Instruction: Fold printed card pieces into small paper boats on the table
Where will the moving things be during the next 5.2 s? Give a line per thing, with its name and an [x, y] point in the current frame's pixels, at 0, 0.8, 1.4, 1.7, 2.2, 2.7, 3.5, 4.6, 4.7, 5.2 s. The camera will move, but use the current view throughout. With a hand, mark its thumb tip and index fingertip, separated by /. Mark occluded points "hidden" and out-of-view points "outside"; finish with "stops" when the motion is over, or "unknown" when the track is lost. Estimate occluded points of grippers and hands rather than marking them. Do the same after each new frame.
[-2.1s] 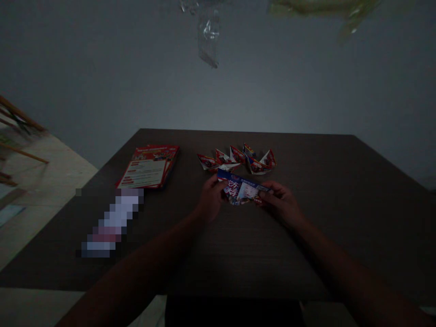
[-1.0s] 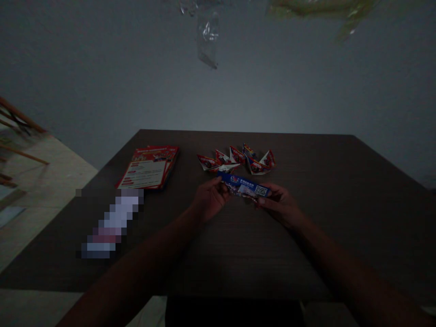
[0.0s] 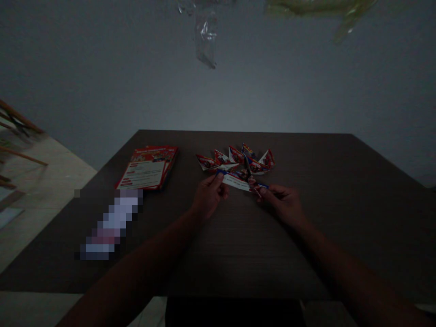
partly folded printed paper: [243, 182] [242, 189] [236, 198] [237, 197] [231, 193] [235, 183] [236, 185] [239, 184] stops
left hand: [224, 174]/[225, 183] [235, 185]/[239, 188] [224, 174]/[227, 189] [226, 176]/[228, 191] [217, 173]/[227, 183] [246, 191]/[238, 179] [243, 196]/[239, 181] [242, 198]/[241, 180] [242, 199]/[241, 181] [246, 195]/[244, 183]
right hand: [260, 191]/[258, 198] [254, 200]/[251, 193] [240, 212]/[247, 217] [238, 211]/[243, 215] [237, 214]/[239, 215] [247, 200]/[249, 206] [246, 203]/[246, 199] [248, 199]/[251, 198] [248, 200]/[251, 198] [248, 208]/[250, 195]

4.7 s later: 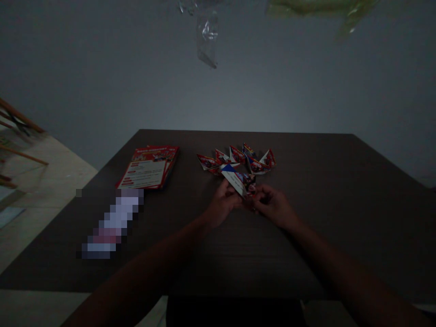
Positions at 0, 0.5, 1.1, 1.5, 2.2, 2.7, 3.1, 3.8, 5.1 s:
partly folded printed paper: [240, 184] [242, 185] [239, 183] [243, 185] [245, 186] [248, 182] [252, 188] [254, 192] [253, 177]
left hand: [244, 199]/[243, 181] [248, 196]/[245, 183] [241, 187]/[241, 182] [245, 190]/[246, 188] [247, 191]/[249, 192] [247, 189]/[249, 196] [248, 190]/[248, 205] [249, 191]/[251, 206] [225, 172]/[226, 179]
right hand: [250, 200]/[252, 198] [250, 208]/[252, 195] [252, 193]/[253, 198] [255, 194]/[255, 199] [256, 194]/[255, 199] [258, 191]/[257, 193] [251, 191]/[253, 212] [255, 191]/[253, 213] [274, 179]/[266, 184]

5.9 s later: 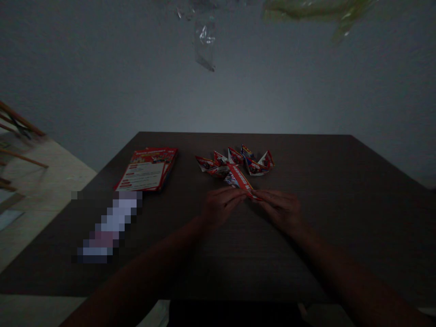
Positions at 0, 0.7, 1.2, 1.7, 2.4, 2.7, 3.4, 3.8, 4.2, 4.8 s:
partly folded printed paper: [238, 181] [237, 174] [235, 173] [242, 171] [241, 171] [245, 178] [249, 188] [240, 184] [237, 181] [237, 180]
left hand: [244, 198]/[249, 193] [245, 195]/[248, 192] [245, 191]/[245, 189] [246, 191]/[227, 189] [247, 192]/[244, 203] [247, 195]/[243, 202] [234, 189]/[238, 184] [249, 201]/[249, 192] [248, 197]/[245, 190] [246, 195]/[244, 192]
right hand: [257, 203]/[250, 193] [255, 197]/[253, 192] [253, 194]/[255, 185] [252, 195]/[251, 192] [253, 195]/[250, 197] [259, 189]/[254, 202] [266, 194]/[267, 190] [257, 201]/[257, 196] [253, 196]/[252, 194] [252, 195]/[251, 188]

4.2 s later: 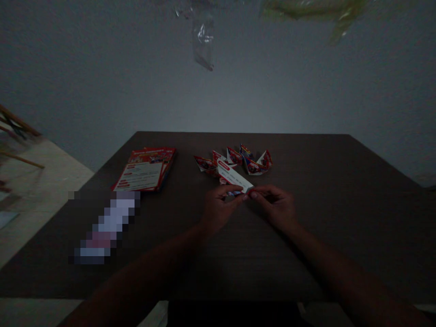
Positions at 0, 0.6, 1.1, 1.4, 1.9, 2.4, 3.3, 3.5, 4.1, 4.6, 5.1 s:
partly folded printed paper: [235, 181] [235, 180] [233, 178] [235, 178] [237, 181] [238, 183] [241, 187] [244, 189] [246, 196] [248, 199] [248, 205]
left hand: [247, 197]/[243, 190] [244, 195]/[242, 191] [244, 194]/[241, 193] [246, 196]/[244, 194] [247, 198]/[242, 198] [249, 200]/[241, 200] [250, 207]/[238, 174] [251, 209]/[240, 171] [252, 217]/[250, 184] [248, 218]/[250, 193] [245, 222]/[243, 199]
right hand: [251, 195]/[250, 193] [250, 195]/[249, 188] [251, 192]/[247, 195] [251, 194]/[251, 209] [251, 195]/[252, 209] [253, 193]/[255, 211] [251, 196]/[253, 192] [251, 198]/[249, 198] [244, 215]/[241, 212] [244, 218]/[239, 211] [241, 230]/[238, 216]

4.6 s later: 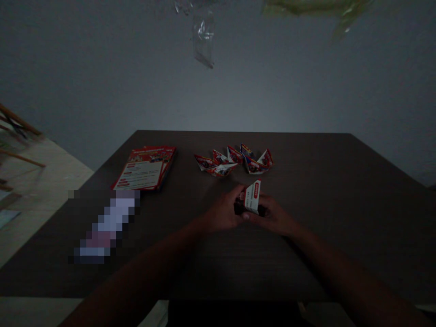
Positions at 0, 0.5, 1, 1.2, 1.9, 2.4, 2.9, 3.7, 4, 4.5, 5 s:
partly folded printed paper: [249, 199] [249, 205] [247, 201] [246, 197] [246, 205] [246, 206] [245, 207] [244, 212] [242, 211] [243, 212] [245, 206]
left hand: [249, 217]/[251, 192] [246, 221]/[244, 198] [248, 215]/[246, 205] [251, 212]/[253, 208] [253, 214]/[252, 217] [253, 207]/[248, 210] [251, 204]/[246, 208] [251, 206]/[242, 214] [249, 205]/[241, 214] [252, 207]/[238, 215] [248, 195]/[249, 202]
right hand: [245, 217]/[240, 210] [242, 230]/[239, 216] [253, 217]/[249, 205] [256, 208]/[257, 186] [257, 199]/[255, 192] [254, 200]/[255, 195] [256, 196]/[252, 195] [254, 198]/[251, 199] [261, 188]/[255, 198] [251, 198]/[249, 206] [254, 193]/[255, 204]

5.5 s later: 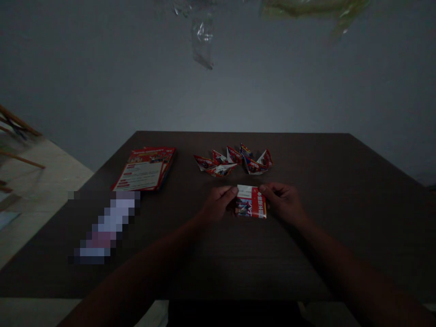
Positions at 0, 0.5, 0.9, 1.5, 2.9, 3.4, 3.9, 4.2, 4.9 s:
partly folded printed paper: [251, 202] [251, 198] [250, 200] [247, 202] [253, 192] [251, 190] [248, 186] [249, 186] [251, 184]
left hand: [240, 189]/[241, 201] [247, 198]/[247, 204] [247, 194]/[248, 197] [244, 190]/[242, 196] [245, 202]/[253, 196] [239, 201]/[246, 197] [241, 194]/[243, 196] [242, 194]/[245, 198] [241, 195]/[242, 193]
right hand: [260, 188]/[261, 200] [262, 186]/[264, 198] [260, 187]/[261, 197] [257, 190]/[257, 199] [262, 184]/[261, 194] [263, 188]/[260, 184] [262, 198]/[259, 190] [262, 193]/[259, 191] [264, 191]/[263, 190]

